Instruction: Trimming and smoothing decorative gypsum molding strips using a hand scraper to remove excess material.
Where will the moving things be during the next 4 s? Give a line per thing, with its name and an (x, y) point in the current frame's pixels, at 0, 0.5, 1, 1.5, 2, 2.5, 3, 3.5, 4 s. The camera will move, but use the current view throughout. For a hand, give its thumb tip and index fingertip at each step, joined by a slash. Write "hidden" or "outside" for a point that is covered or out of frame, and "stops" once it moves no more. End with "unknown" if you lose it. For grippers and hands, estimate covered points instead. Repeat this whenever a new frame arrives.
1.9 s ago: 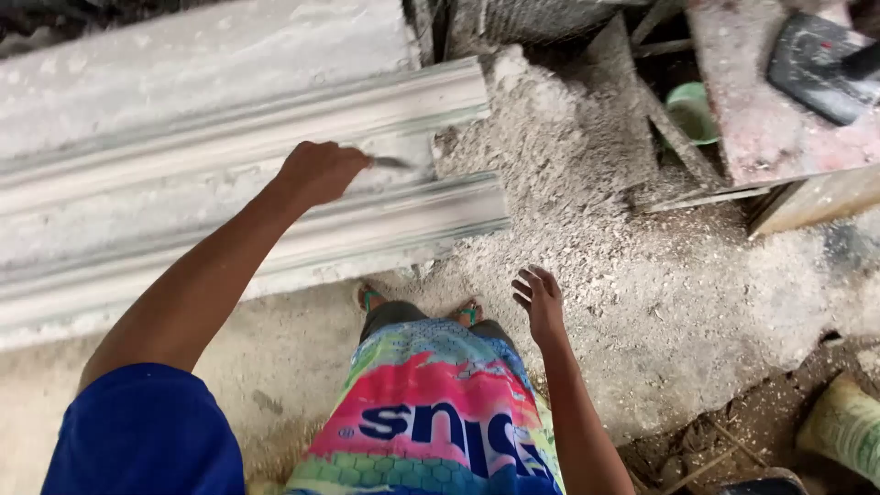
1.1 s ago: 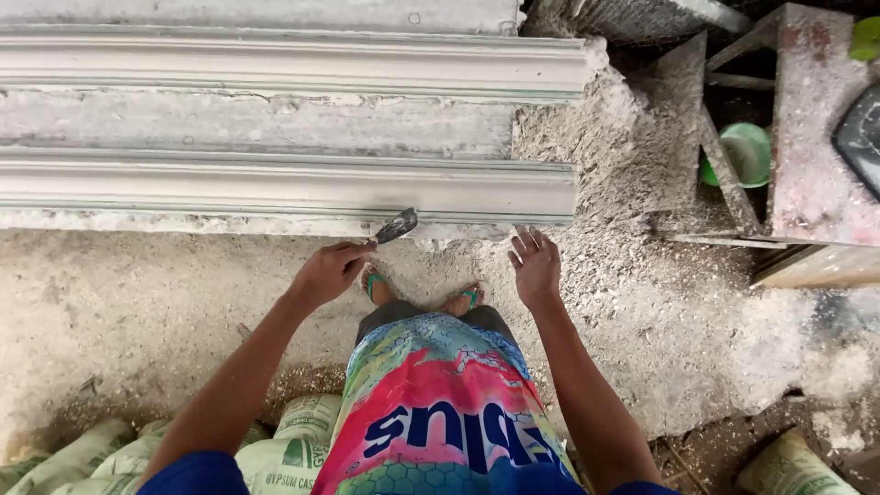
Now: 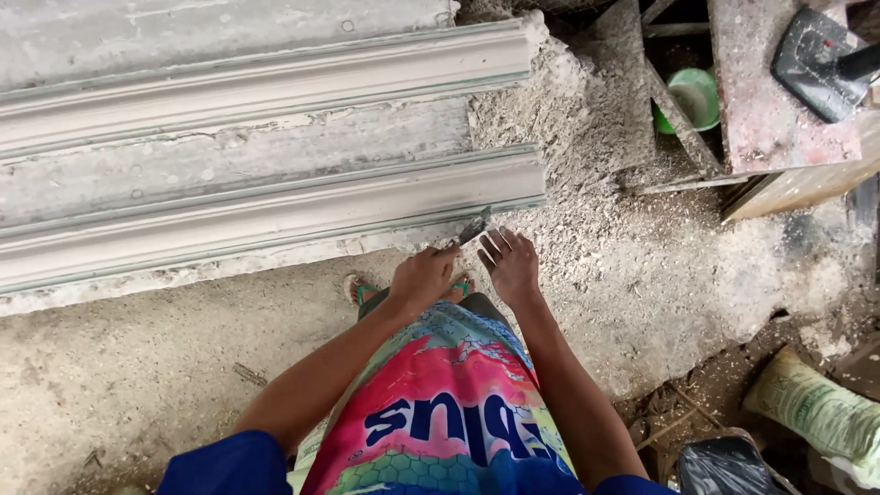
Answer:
metal hand scraper: (462, 237) (505, 228) (446, 251) (388, 264) (429, 245) (424, 238) (405, 239) (353, 247) (276, 256)
left hand: (453, 263)/(452, 248) (494, 253)/(501, 238) (439, 277)/(432, 247) (414, 296)/(382, 274) (466, 261)/(436, 258) (463, 246)/(434, 254) (445, 242)/(415, 248) (391, 247)/(368, 250) (315, 255)/(294, 262)
right hand: (518, 235)/(502, 229) (547, 231)/(526, 225) (543, 222)/(531, 218) (434, 227)/(427, 198) (423, 217)/(398, 203) (428, 217)/(401, 206) (429, 216)/(402, 205) (428, 215)/(401, 204) (304, 241)/(277, 225)

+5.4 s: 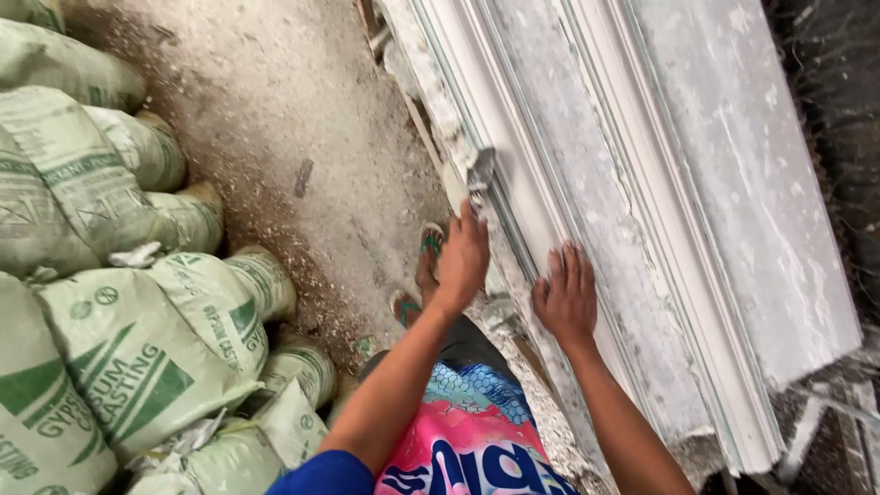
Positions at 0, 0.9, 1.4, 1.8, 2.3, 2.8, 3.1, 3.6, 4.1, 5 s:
metal hand scraper: (477, 184) (393, 6) outside outside outside outside outside outside outside outside
left hand: (487, 224)/(468, 204) (401, 50)/(382, 29) outside outside outside outside outside outside outside outside
right hand: (541, 276)/(553, 248) (439, 73)/(442, 33) (440, 67)/(442, 22) outside outside outside outside outside outside outside

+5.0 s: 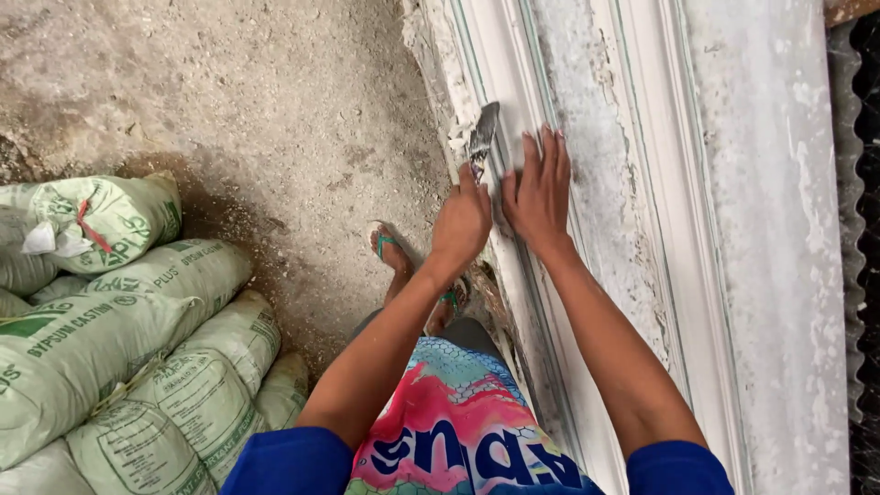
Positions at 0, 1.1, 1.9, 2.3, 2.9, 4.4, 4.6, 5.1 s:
metal hand scraper: (480, 146) (447, 36) (437, 14) outside outside outside outside outside
left hand: (491, 190)/(469, 170) (454, 82)/(435, 68) (432, 67)/(420, 34) (428, 12)/outside outside outside outside outside
right hand: (512, 170)/(526, 136) (503, 147)/(521, 108) (503, 137)/(521, 98) outside outside outside stops

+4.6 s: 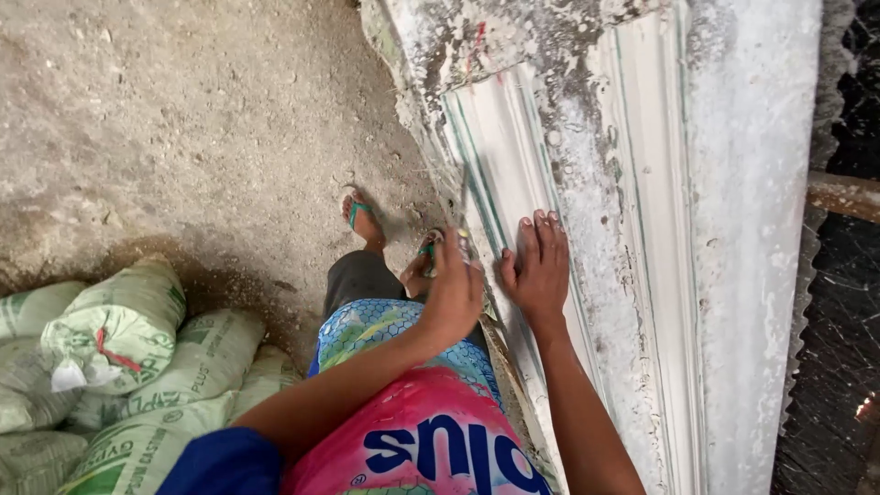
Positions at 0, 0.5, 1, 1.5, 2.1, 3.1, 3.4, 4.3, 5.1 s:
metal hand scraper: (462, 227) (449, 170) (396, 95) (392, 79) (300, 185) (271, 249) (477, 201) (597, 278) (588, 261)
left hand: (475, 267)/(452, 225) (480, 250)/(459, 213) (386, 136)/(391, 112) (382, 66)/(402, 105) (304, 214)/(293, 193) (283, 260)/(269, 259) (495, 245)/(467, 201) (553, 255)/(556, 258) (559, 249)/(570, 242)
right hand: (506, 249)/(524, 218) (504, 247)/(522, 217) (505, 249)/(523, 218) (505, 251)/(521, 221) (506, 256)/(523, 225) (519, 266)/(534, 237) (512, 329)/(550, 272) (606, 293)/(596, 270) (595, 280)/(588, 258)

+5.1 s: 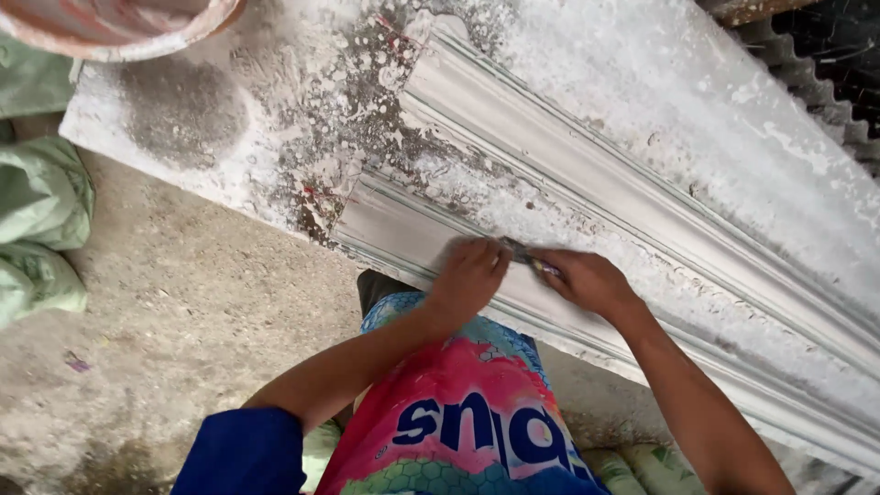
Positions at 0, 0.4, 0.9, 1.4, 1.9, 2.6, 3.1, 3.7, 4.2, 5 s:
metal hand scraper: (528, 258) (370, 157) (495, 211) (495, 235) (585, 281) (656, 317) (688, 331) (713, 340) (748, 359) (780, 376)
left hand: (500, 264)/(503, 254) (344, 166)/(320, 129) (489, 228)/(494, 207) (482, 235)/(491, 224) (572, 272)/(581, 275) (651, 322)/(658, 307) (685, 338)/(688, 322) (710, 338)/(714, 332) (746, 358)/(750, 353) (780, 371)/(781, 372)
right hand: (541, 273)/(529, 254) (384, 179)/(375, 160) (550, 305)/(568, 288) (629, 348)/(674, 372) (626, 348)/(672, 372) (733, 406)/(766, 423) (725, 393)/(757, 413) (716, 393)/(754, 408) (805, 439)/(814, 439) (878, 461)/outside

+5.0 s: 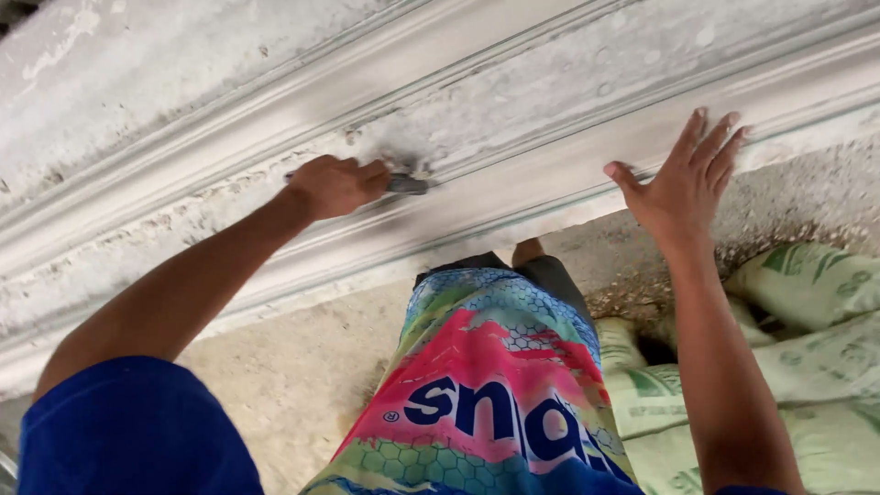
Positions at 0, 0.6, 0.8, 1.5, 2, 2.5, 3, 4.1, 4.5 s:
metal hand scraper: (388, 182) (425, 174) (511, 143) (574, 116) (725, 57) (794, 30) (849, 9) outside outside
left hand: (358, 187)/(381, 178) (413, 181)/(413, 170) (490, 151)/(505, 139) (541, 125)/(563, 112) (688, 67)/(711, 53) (748, 50)/(780, 30) (813, 14)/outside outside outside
right hand: (605, 164)/(705, 111) (612, 161)/(708, 96) (611, 163)/(707, 96) (612, 161)/(709, 95) outside outside outside outside outside

